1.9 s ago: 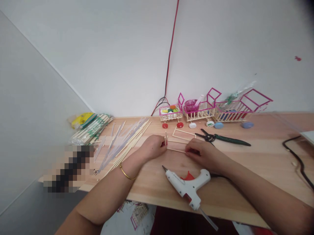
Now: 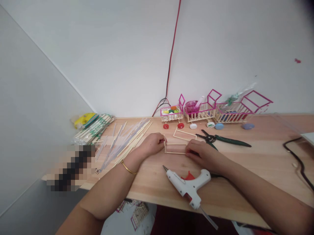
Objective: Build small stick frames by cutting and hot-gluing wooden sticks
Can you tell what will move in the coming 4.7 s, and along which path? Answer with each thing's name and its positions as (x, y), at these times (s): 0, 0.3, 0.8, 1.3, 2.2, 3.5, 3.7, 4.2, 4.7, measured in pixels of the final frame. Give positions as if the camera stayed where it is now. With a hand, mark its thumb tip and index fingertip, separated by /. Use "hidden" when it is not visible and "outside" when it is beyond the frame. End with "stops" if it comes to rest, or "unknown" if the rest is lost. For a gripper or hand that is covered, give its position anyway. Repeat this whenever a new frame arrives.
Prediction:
wooden stick frame with corner post: (176, 149) (176, 148) (177, 144) (177, 148) (177, 147) (177, 149) (177, 149) (172, 143) (167, 133)
left hand: (164, 144)/(166, 145) (164, 143)/(166, 144) (165, 141)/(165, 139) (165, 150)/(166, 147) (165, 151)/(167, 146) (167, 146)/(169, 143) (168, 145)/(168, 144) (168, 138)/(166, 137) (164, 134)/(161, 132)
right hand: (188, 153)/(189, 157) (189, 152)/(189, 155) (190, 151)/(190, 153) (189, 148)/(189, 153) (187, 155)/(188, 146) (191, 148)/(186, 147) (192, 147)/(187, 146) (192, 144)/(188, 145) (192, 144)/(189, 144)

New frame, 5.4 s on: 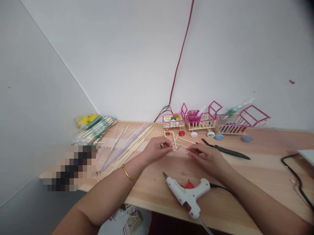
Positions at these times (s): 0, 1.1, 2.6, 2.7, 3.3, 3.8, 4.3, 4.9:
wooden stick frame with corner post: (170, 140) (181, 151) (176, 156) (175, 156) (176, 156) (178, 155) stops
left hand: (174, 149)/(171, 148) (175, 152)/(175, 152) (164, 155)/(165, 152) (164, 154)/(165, 152) (163, 154)/(165, 151) (164, 152)/(166, 151) (162, 150)/(162, 149) (162, 149)/(160, 143)
right hand: (192, 153)/(189, 151) (186, 161)/(184, 152) (185, 168)/(184, 164) (185, 168)/(184, 164) (185, 167)/(185, 163) (186, 166)/(186, 163) (188, 165)/(188, 163) (188, 165)/(188, 163)

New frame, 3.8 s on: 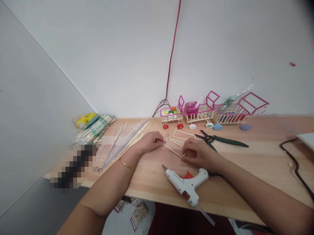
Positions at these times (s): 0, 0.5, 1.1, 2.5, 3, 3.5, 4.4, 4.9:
left hand: (163, 145)/(164, 145) (161, 144)/(161, 143) (160, 143)/(157, 137) (157, 137)/(164, 131) (155, 123)/(153, 134) (156, 124)/(154, 134) (161, 128)/(161, 136) (154, 125)/(154, 126)
right hand: (184, 158)/(184, 155) (186, 157)/(186, 155) (187, 157)/(186, 155) (193, 142)/(190, 144) (204, 135)/(213, 148) (199, 145)/(203, 153) (192, 147)/(194, 148) (185, 157)/(189, 158)

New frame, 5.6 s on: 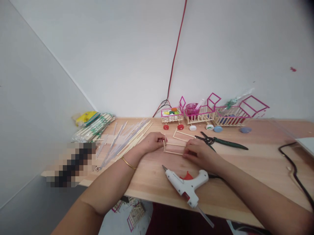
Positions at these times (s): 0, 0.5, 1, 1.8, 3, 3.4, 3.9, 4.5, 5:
wooden stick frame with corner post: (175, 148) (174, 149) (176, 145) (181, 140) (181, 139) (184, 137) (181, 140) stops
left hand: (166, 144)/(167, 143) (166, 144)/(167, 144) (166, 140)/(167, 139) (170, 138)/(170, 143) (166, 136)/(166, 137) (159, 126)/(158, 133) (171, 142)/(170, 140) (170, 145)/(169, 139) (168, 142)/(165, 141)
right hand: (184, 154)/(186, 156) (185, 151)/(186, 154) (187, 153)/(184, 137) (189, 145)/(187, 134) (190, 145)/(190, 132) (190, 143)/(192, 131) (188, 147)/(188, 135) stops

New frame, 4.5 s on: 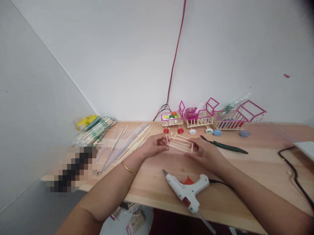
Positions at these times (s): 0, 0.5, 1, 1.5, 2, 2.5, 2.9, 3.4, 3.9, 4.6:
wooden stick frame with corner post: (180, 144) (181, 144) (182, 143) (180, 143) (172, 143) (168, 142) (172, 142) (168, 140) (176, 144) (181, 150)
flat rectangular wooden stick frame: (184, 139) (184, 139) (184, 139) (184, 139) (184, 139) (187, 142) (190, 143) (191, 145) (186, 135) (182, 141)
left hand: (171, 149)/(170, 143) (168, 146)/(165, 145) (162, 133)/(158, 143) (171, 149)/(169, 139) (165, 145)/(163, 144) (159, 144)/(159, 142) (163, 145)/(162, 141) (159, 137)/(158, 138) (168, 146)/(167, 147) (171, 149)/(171, 150)
right hand: (187, 153)/(186, 141) (188, 151)/(188, 141) (188, 150)/(189, 139) (188, 151)/(188, 140) (195, 145)/(192, 142) (197, 148)/(197, 149) (202, 148)/(202, 150) (204, 151)/(205, 155) (198, 146)/(197, 147) (195, 149)/(193, 150)

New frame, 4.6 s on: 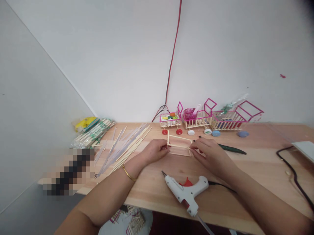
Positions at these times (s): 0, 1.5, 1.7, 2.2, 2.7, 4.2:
left hand: (169, 151)/(169, 151) (170, 142)/(169, 145) (170, 142)/(169, 145) (169, 142)/(170, 139) stops
right hand: (193, 150)/(192, 151) (192, 146)/(189, 145) stops

